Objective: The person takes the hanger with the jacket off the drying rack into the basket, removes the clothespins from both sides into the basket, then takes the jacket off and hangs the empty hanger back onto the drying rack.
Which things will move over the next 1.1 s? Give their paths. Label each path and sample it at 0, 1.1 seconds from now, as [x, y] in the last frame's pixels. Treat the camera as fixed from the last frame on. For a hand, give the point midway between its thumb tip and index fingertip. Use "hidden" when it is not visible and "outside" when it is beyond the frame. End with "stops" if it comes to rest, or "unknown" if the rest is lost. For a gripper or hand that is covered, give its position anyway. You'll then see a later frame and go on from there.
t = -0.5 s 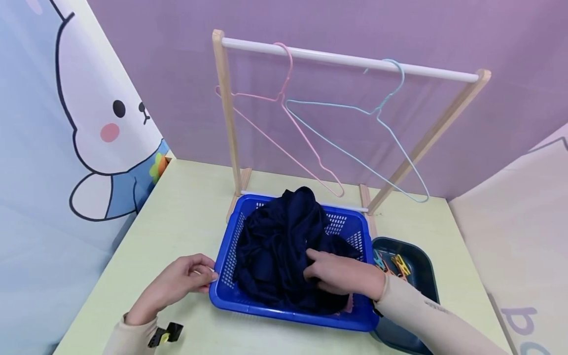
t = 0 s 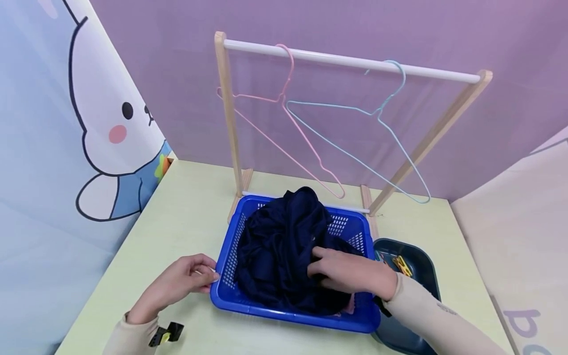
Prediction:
right hand: [313, 284] [300, 198]

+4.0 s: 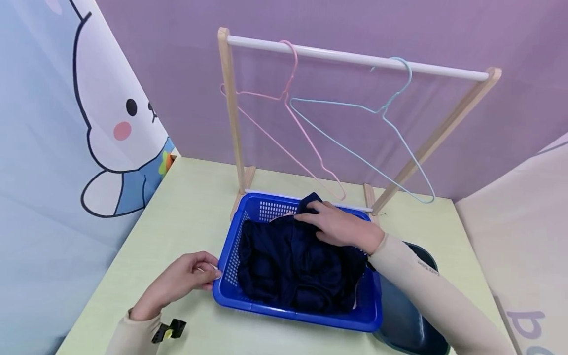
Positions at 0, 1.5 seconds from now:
right hand: [304, 226] [322, 261]

